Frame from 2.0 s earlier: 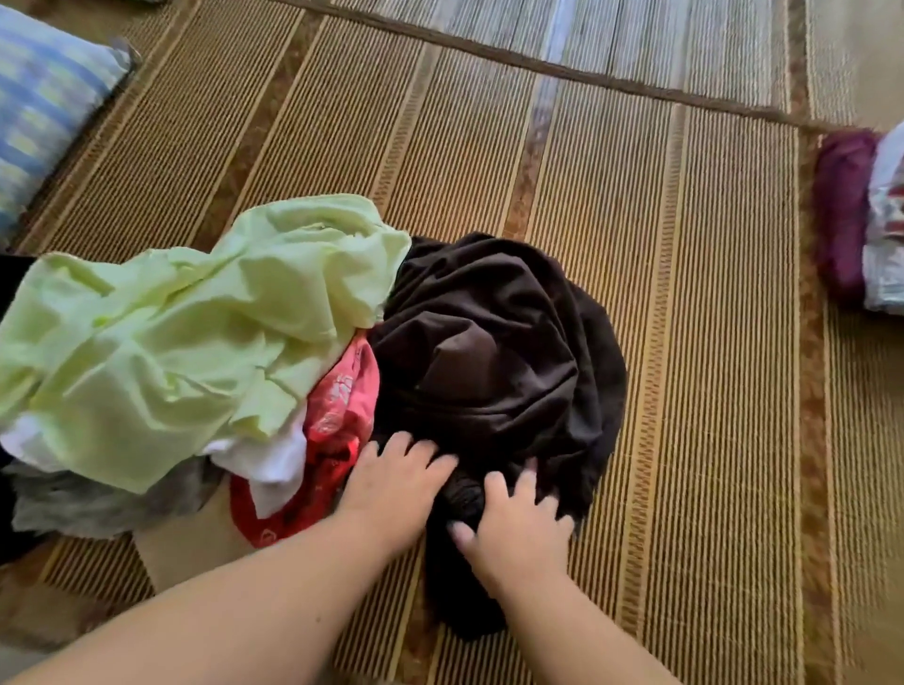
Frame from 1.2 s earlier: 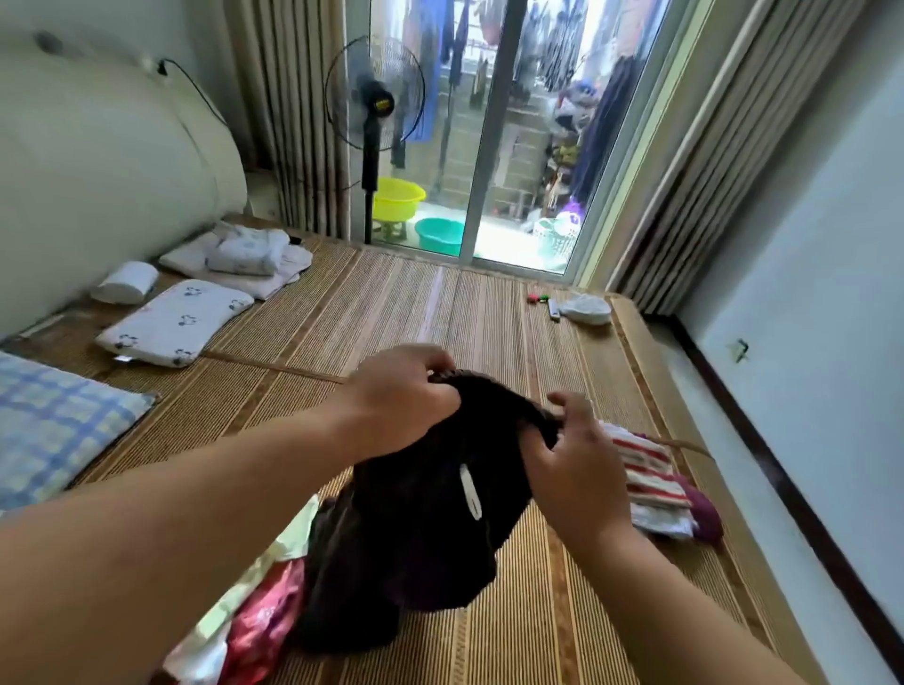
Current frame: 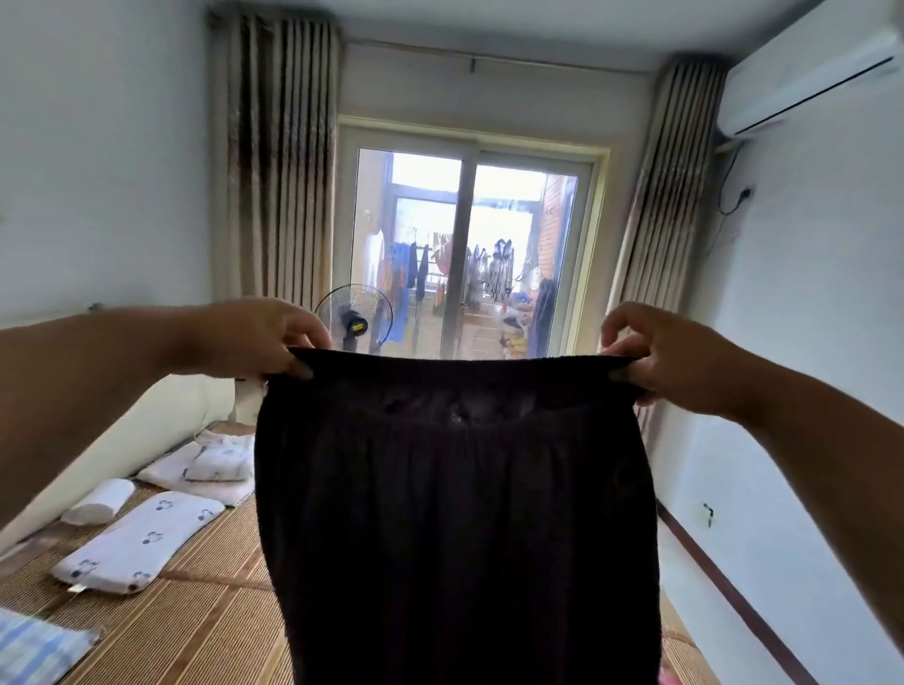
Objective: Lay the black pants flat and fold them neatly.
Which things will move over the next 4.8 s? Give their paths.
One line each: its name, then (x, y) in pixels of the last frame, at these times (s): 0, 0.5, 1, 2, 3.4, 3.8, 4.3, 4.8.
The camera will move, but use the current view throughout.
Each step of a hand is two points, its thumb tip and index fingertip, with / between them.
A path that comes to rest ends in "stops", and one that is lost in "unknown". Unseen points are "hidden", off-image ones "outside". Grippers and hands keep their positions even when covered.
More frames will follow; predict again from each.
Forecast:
black pants: (455, 523) (458, 559) (434, 551) (462, 518) (440, 544) (419, 519) (432, 437) outside
left hand: (306, 377)/(318, 370) (287, 419)/(299, 440) (323, 417)/(297, 404) (454, 353)/(448, 356) (404, 420)/(400, 418) (404, 398)/(393, 405) (409, 386)/(401, 386) outside
right hand: (607, 376)/(602, 359) (641, 468)/(640, 498) (604, 431)/(640, 436) (511, 361)/(526, 373) (531, 417)/(527, 413) (498, 400)/(493, 384) (502, 393)/(497, 373) outside

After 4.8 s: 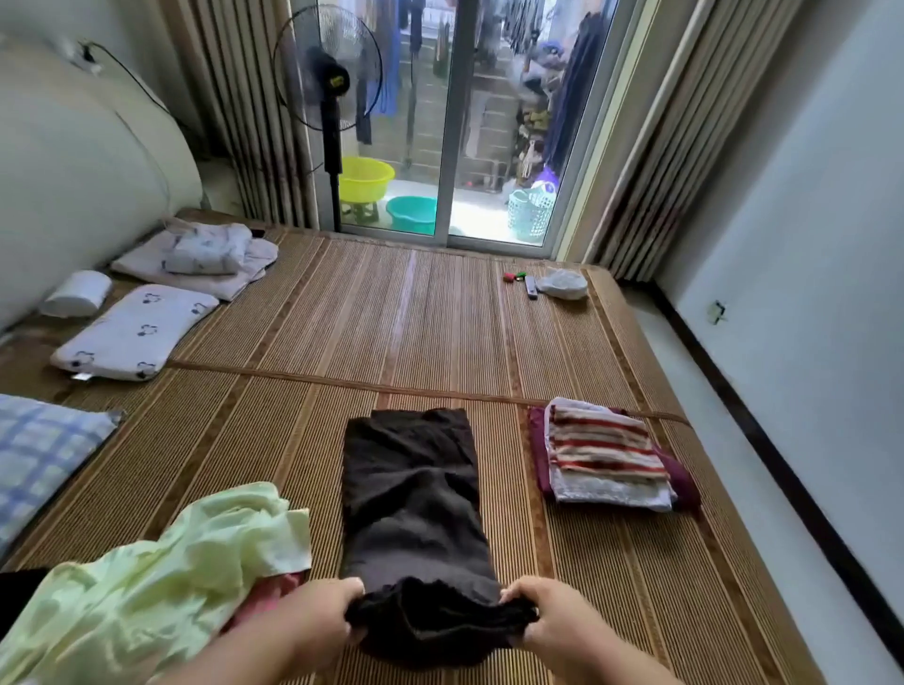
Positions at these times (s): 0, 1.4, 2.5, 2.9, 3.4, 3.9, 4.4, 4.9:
black pants: (420, 530) (404, 607) outside (393, 676) outside outside outside (614, 577)
left hand: (364, 621)/(354, 616) outside (329, 666)/(344, 664) (345, 636)/(331, 619) outside/(329, 670) outside (379, 669)/(383, 641) (564, 540)/(561, 518)
right hand: (504, 637)/(494, 622) outside (481, 621)/(472, 610) (432, 613)/(444, 602) (447, 636)/(449, 630) (429, 667)/(444, 659) (499, 659)/(502, 637) (660, 565)/(663, 544)

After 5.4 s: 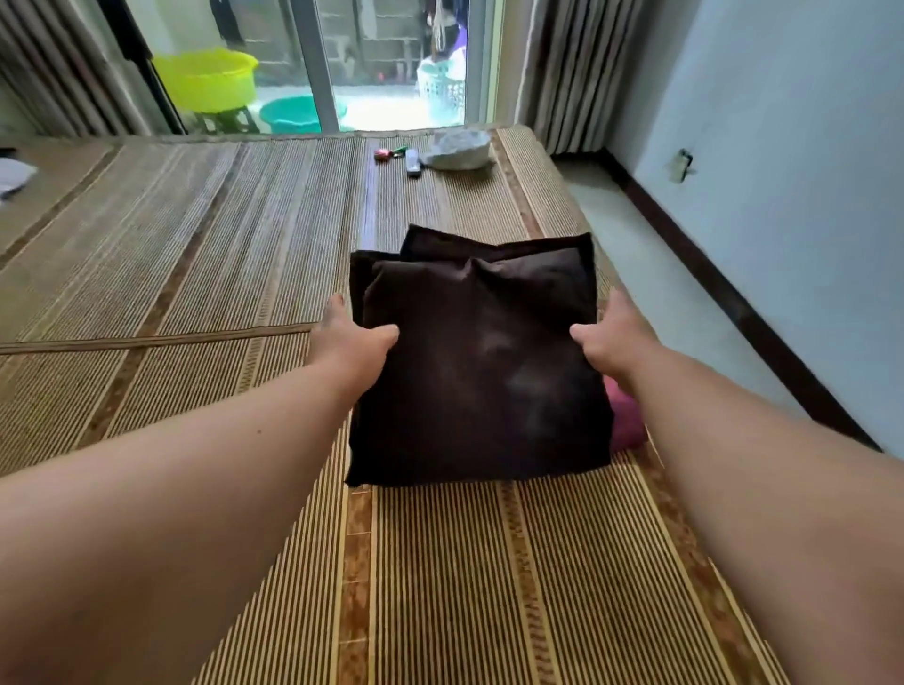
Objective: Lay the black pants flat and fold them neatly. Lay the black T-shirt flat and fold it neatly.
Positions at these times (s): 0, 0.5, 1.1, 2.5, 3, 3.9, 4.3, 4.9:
black pants: (477, 364) (470, 385) (480, 375) stops
left hand: (391, 325)/(341, 294) (444, 452)/(446, 381) (369, 569)/(364, 459) unknown
right hand: (575, 322)/(585, 298) (491, 431)/(505, 381) (391, 606)/(411, 500) unknown

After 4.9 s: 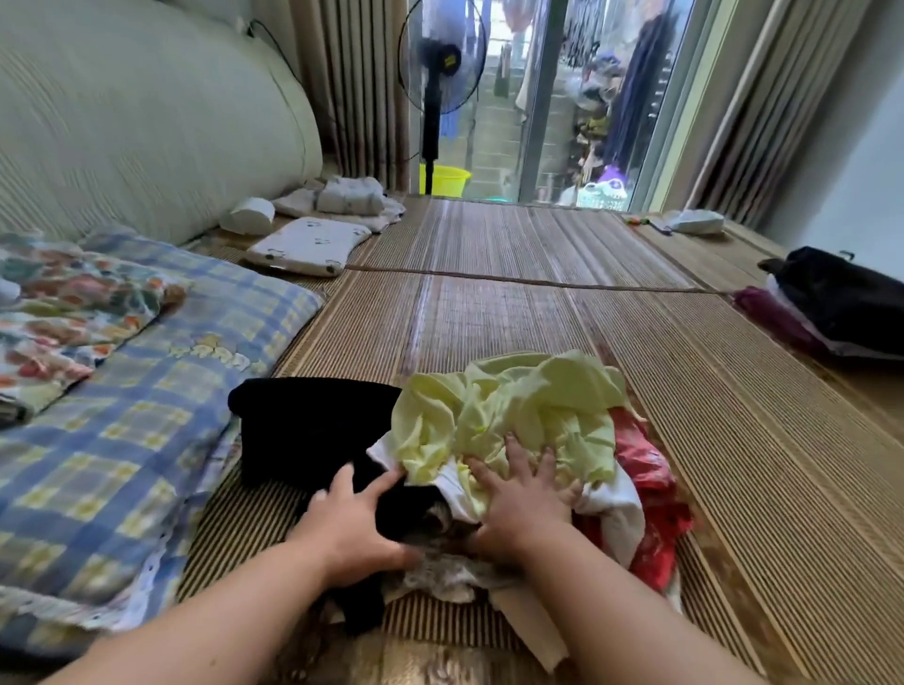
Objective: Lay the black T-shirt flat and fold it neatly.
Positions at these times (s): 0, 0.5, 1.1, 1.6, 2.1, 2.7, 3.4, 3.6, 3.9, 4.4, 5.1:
black T-shirt: (322, 445) (582, 436) (636, 437) (623, 401) (414, 393) (454, 440) (469, 402) (469, 393) (460, 300) (452, 291) (445, 508)
pile of mixed clothes with light green top: (523, 459) (730, 469) (777, 449) stops
left hand: (423, 554)/(396, 462) (681, 536)/(646, 455) (644, 499)/(658, 484) (517, 254)/(555, 249) outside/(197, 3) (218, 264)/(233, 261) (303, 297)/(317, 303) (280, 279)/(294, 281) (276, 75)/(280, 88) (273, 252)/(289, 257) (220, 615)/(253, 613)
right hand: (455, 537)/(468, 448) (702, 513)/(700, 442) (663, 558)/(663, 457) (713, 369)/(695, 353) (618, 268)/(634, 254) (650, 355)/(654, 341) (656, 325)/(641, 307) (640, 292)/(638, 306) (644, 129)/(631, 106) (638, 294)/(611, 281) (680, 623)/(607, 593)

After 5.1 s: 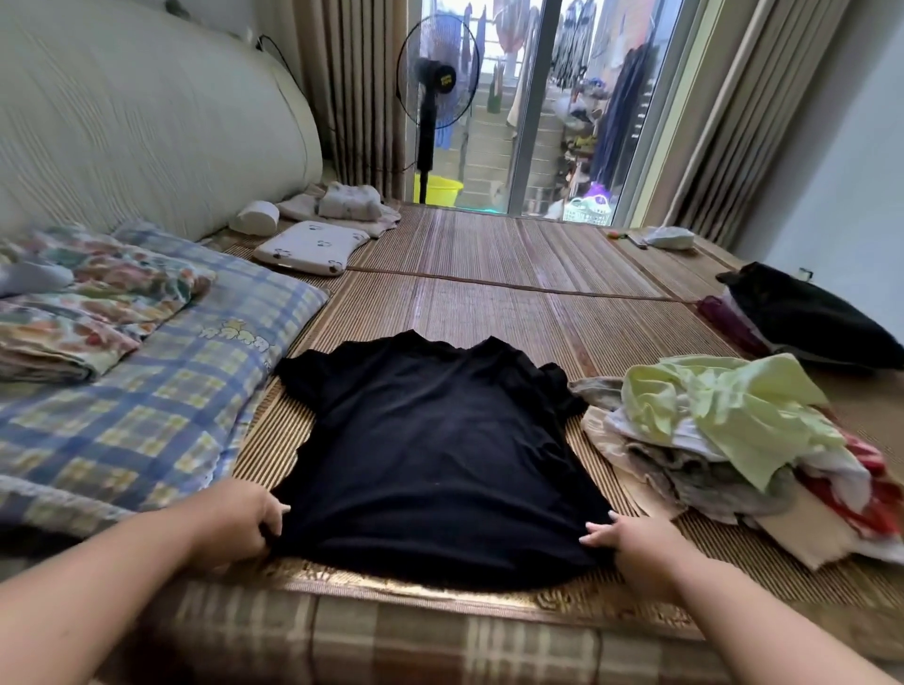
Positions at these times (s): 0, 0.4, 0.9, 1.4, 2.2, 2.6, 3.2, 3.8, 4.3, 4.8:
black T-shirt: (438, 459) (437, 466) (437, 466) (437, 466) (432, 417) (435, 412) (437, 418) (438, 421) (434, 412) (442, 390)
left hand: (256, 535)/(281, 539) (395, 511)/(399, 488) (401, 617)/(422, 500) (401, 517)/(362, 461) (324, 378)/(303, 351) (321, 355)/(313, 351) (399, 373)/(405, 367) (397, 347)/(366, 337) (378, 332)/(373, 337) (374, 292)/(378, 290)
right hand: (622, 550)/(567, 533) (468, 511)/(456, 489) (462, 605)/(457, 502) (508, 524)/(545, 478) (537, 393)/(551, 388) (571, 358)/(583, 369) (512, 379)/(496, 375) (496, 355)/(516, 360) (487, 336)/(493, 343) (527, 307)/(527, 302)

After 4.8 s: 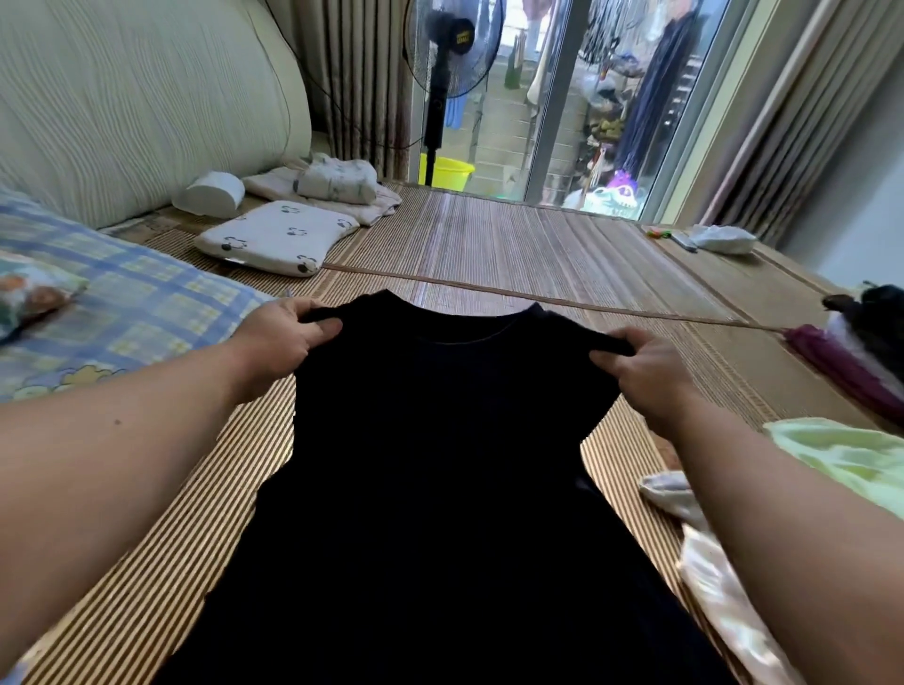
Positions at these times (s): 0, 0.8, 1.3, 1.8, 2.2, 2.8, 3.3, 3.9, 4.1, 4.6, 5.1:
black T-shirt: (445, 508) outside outside outside (412, 659) (422, 675) outside outside (498, 615) (458, 598) (321, 496)
left hand: (339, 322)/(344, 321) outside (335, 623)/(315, 537) (354, 650)/(307, 524) (325, 678)/(275, 545) outside outside outside/(407, 683) (357, 499)/(344, 439) (437, 648)/(422, 535) (270, 518)/(263, 460)
right hand: (588, 356)/(591, 350) outside (672, 684)/outside (554, 611)/(583, 531) (506, 537)/(545, 485) (455, 678)/(484, 553) outside outside (627, 507)/(606, 507) (480, 605)/(511, 519) (329, 488)/(371, 434)

